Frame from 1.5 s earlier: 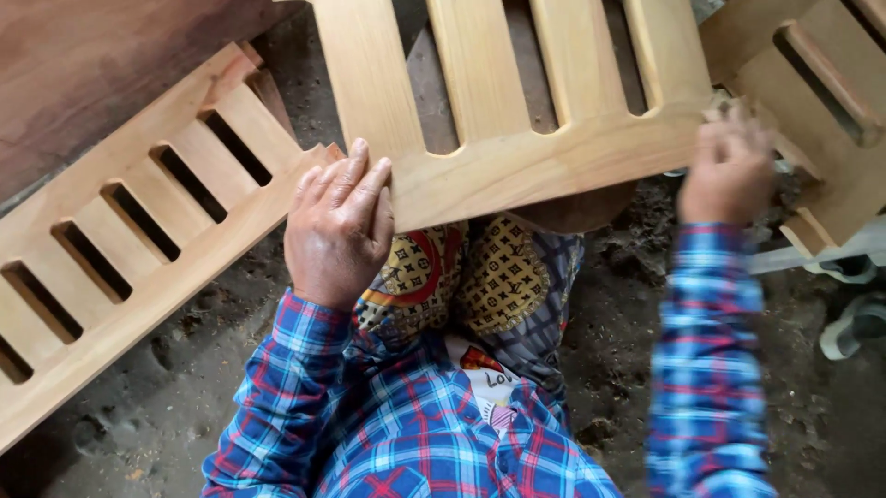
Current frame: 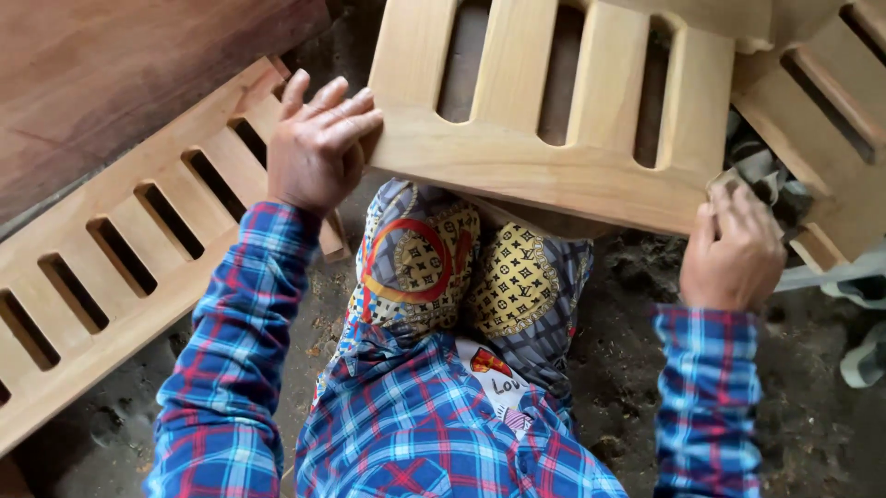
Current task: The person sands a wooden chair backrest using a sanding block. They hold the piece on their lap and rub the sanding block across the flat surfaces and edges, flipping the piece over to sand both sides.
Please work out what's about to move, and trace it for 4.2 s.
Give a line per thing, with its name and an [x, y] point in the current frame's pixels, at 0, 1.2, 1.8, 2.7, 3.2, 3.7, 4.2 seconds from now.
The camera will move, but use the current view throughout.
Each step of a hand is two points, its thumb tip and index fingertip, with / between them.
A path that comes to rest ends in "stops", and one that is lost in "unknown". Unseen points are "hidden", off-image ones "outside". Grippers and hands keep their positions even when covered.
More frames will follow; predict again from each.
slatted wooden chair backrest: [562, 83] [567, 87] [567, 93] [569, 120] stops
folded sandpaper block: [728, 185] [360, 145] [359, 132] [336, 115] [426, 144] [532, 235] [506, 214]
left hand: [361, 124]/[381, 122] [383, 170]/[388, 137] [405, 157]/[397, 124] [355, 162]/[368, 106] [441, 172]/[459, 141] [544, 278]/[561, 245] [501, 232]/[523, 206]
right hand: [714, 201]/[719, 185] [656, 241]/[708, 191] [639, 257]/[702, 201] [593, 290]/[668, 238] [576, 298]/[654, 230] [572, 283]/[615, 217] [565, 276]/[617, 225]

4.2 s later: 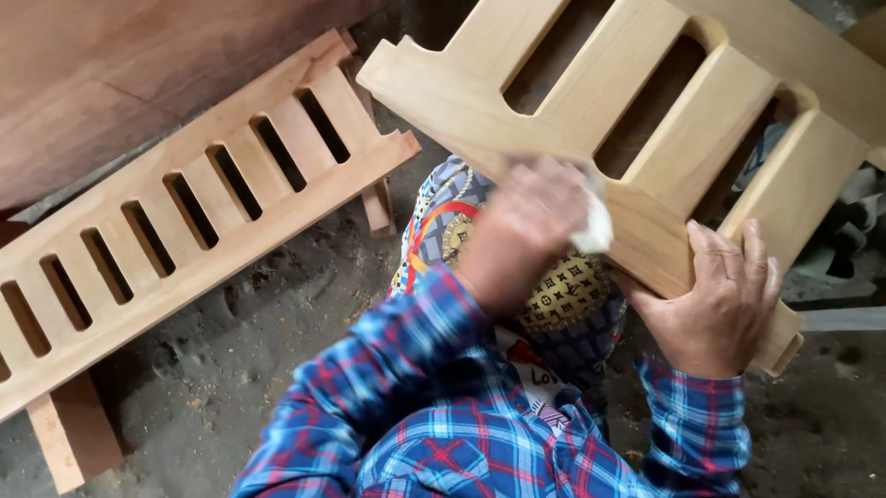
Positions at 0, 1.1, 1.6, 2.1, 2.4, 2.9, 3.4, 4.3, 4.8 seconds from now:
slatted wooden chair backrest: [651, 111] [657, 106] [656, 106] [651, 108] [644, 85] [639, 84] [647, 89] [639, 86] [631, 84]
folded sandpaper block: [570, 205] [418, 66] [520, 145] [424, 81] [437, 32] [496, 88] [633, 247] [625, 226] [706, 312]
left hand: [562, 224]/[590, 199] [429, 113]/[450, 60] [492, 179]/[536, 147] [462, 121]/[458, 79] [455, 67]/[468, 18] [485, 104]/[528, 97] [620, 256]/[651, 235] [605, 236]/[635, 213] [704, 360]/[749, 335]
right hand: [623, 278]/[691, 230] [615, 275]/[695, 227] [628, 294]/[696, 227] [667, 310]/[752, 256] [625, 290]/[712, 246] [627, 306]/[688, 251] [631, 294]/[709, 256] [653, 327]/[744, 286] [681, 325]/[734, 298]

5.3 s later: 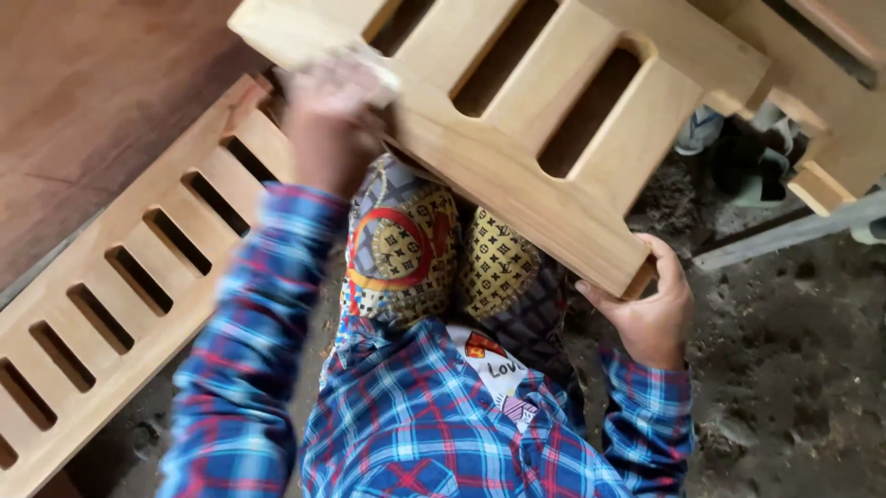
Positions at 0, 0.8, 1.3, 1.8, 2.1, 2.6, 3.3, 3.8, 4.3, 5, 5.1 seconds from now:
slatted wooden chair backrest: [507, 61] [508, 64] [505, 51] [503, 44] [498, 52] [522, 102] [545, 106] [533, 108] [533, 104] [509, 114] [506, 113]
folded sandpaper block: [357, 77] [517, 173] [354, 58] [541, 211] [271, 12] [329, 80] [367, 118] [382, 112] [294, 69] [263, 174] [267, 207]
left hand: [357, 107]/[374, 71] [514, 196]/[523, 190] [340, 78]/[377, 43] [545, 258]/[571, 226] [306, 53]/[310, 6] [334, 100]/[323, 56] [385, 153]/[392, 119] [397, 145]/[403, 109] [302, 102]/[296, 49] [277, 203]/[265, 161] [283, 226]/[271, 185]
right hand: [581, 283]/[636, 240] [584, 280]/[639, 238] [580, 279]/[632, 238] [585, 265]/[647, 200] [535, 261]/[607, 178] [575, 320]/[622, 240] [616, 313]/[658, 234] [539, 307]/[573, 219] [459, 232]/[475, 157] [474, 259]/[461, 209] [495, 261]/[468, 214]

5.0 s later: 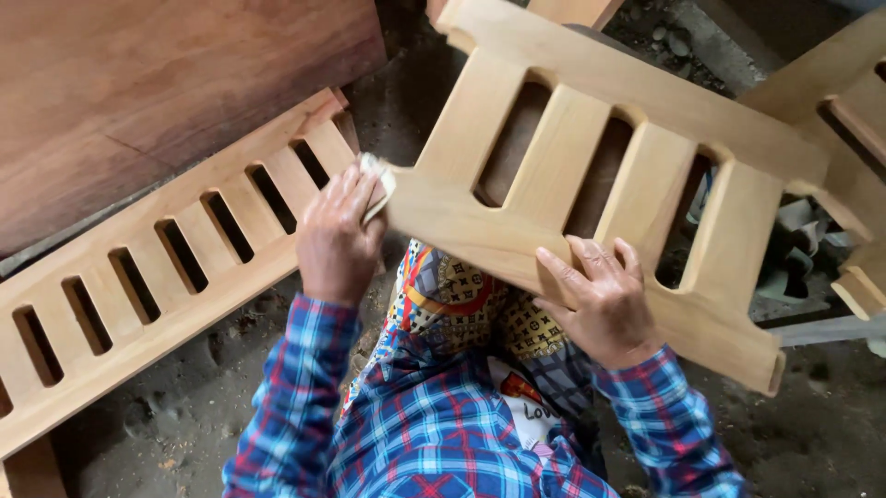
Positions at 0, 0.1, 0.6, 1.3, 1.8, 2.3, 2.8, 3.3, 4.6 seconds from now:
folded sandpaper block: [371, 185] [369, 215] [499, 234] [551, 137] [553, 118] [555, 239] [584, 188] [561, 100] [455, 213]
left hand: [376, 214]/[375, 174] [379, 236]/[376, 197] [494, 254]/[522, 230] [561, 162]/[576, 137] [544, 137]/[581, 125] [553, 270]/[596, 246] [583, 187]/[595, 190] [570, 130]/[584, 113] [462, 247]/[487, 220]
right hand: [537, 300]/[540, 252] [554, 305]/[545, 258] [574, 305]/[570, 253] [576, 308]/[582, 255] [570, 303]/[588, 259] [567, 304]/[598, 267] [580, 298]/[604, 259] [573, 307]/[609, 269] [531, 303]/[575, 233]

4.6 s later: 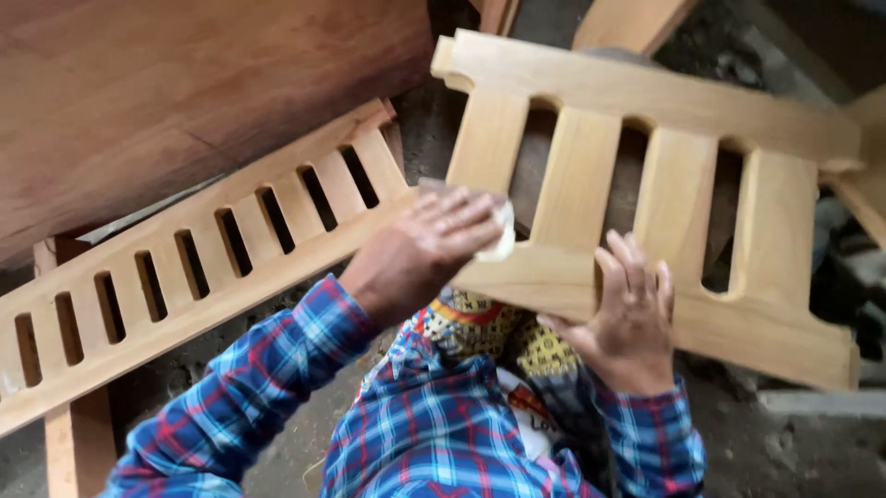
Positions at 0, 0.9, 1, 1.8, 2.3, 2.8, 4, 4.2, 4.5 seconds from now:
slatted wooden chair backrest: [626, 196] [619, 192] [621, 193] [621, 193] [618, 194] [603, 159] [598, 140] stops
folded sandpaper block: [473, 219] [484, 214] [498, 181] [487, 182] [468, 186] [482, 183] [605, 220] [599, 211] [594, 208]
left hand: [477, 253]/[504, 228] [493, 242]/[508, 225] [508, 194]/[514, 192] [480, 196]/[518, 198] [476, 225]/[497, 196] [480, 215]/[500, 184] [565, 206]/[563, 171] stops
right hand: [545, 319]/[596, 252] [533, 320]/[581, 251] [532, 318]/[580, 253] [539, 316]/[582, 254] [551, 327]/[580, 252] [495, 249]/[528, 208] [581, 248]/[606, 203] [580, 243]/[589, 188] [589, 231]/[585, 205]

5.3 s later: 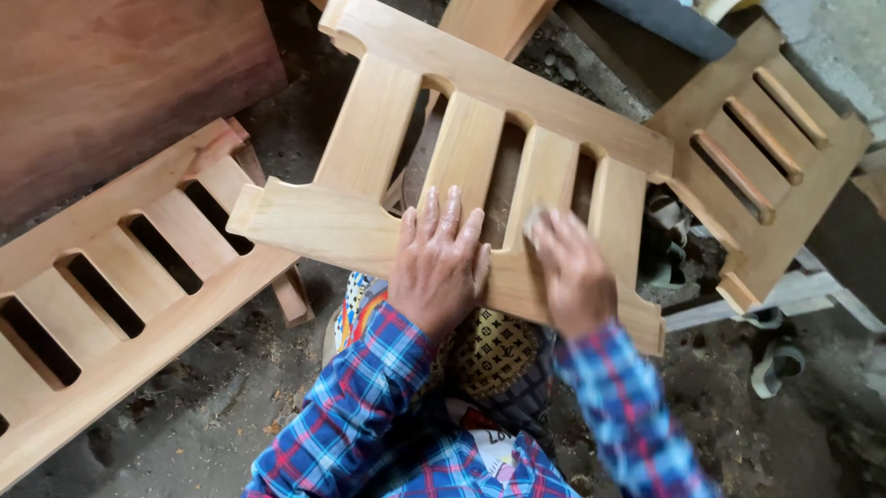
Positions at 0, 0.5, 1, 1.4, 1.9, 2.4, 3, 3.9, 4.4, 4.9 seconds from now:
folded sandpaper block: [543, 228] [526, 233] [535, 156] [514, 220] [549, 173] [555, 146] [595, 265] [600, 264] [627, 166] [620, 261]
left hand: [488, 249]/[480, 212] [486, 254]/[476, 215] [488, 252]/[477, 210] [489, 250]/[478, 210] [487, 251]/[478, 212] [488, 252]/[481, 212] [465, 240]/[446, 192] [449, 238]/[443, 197] [456, 237]/[450, 195] [428, 237]/[429, 219]
right hand: [541, 248]/[536, 225] [518, 264]/[515, 232] [527, 180]/[525, 169] [513, 246]/[501, 229] [546, 197]/[534, 176] [548, 170]/[544, 153] [603, 299]/[585, 278] [596, 295]/[586, 273] [622, 189]/[620, 170] [613, 293]/[609, 266]

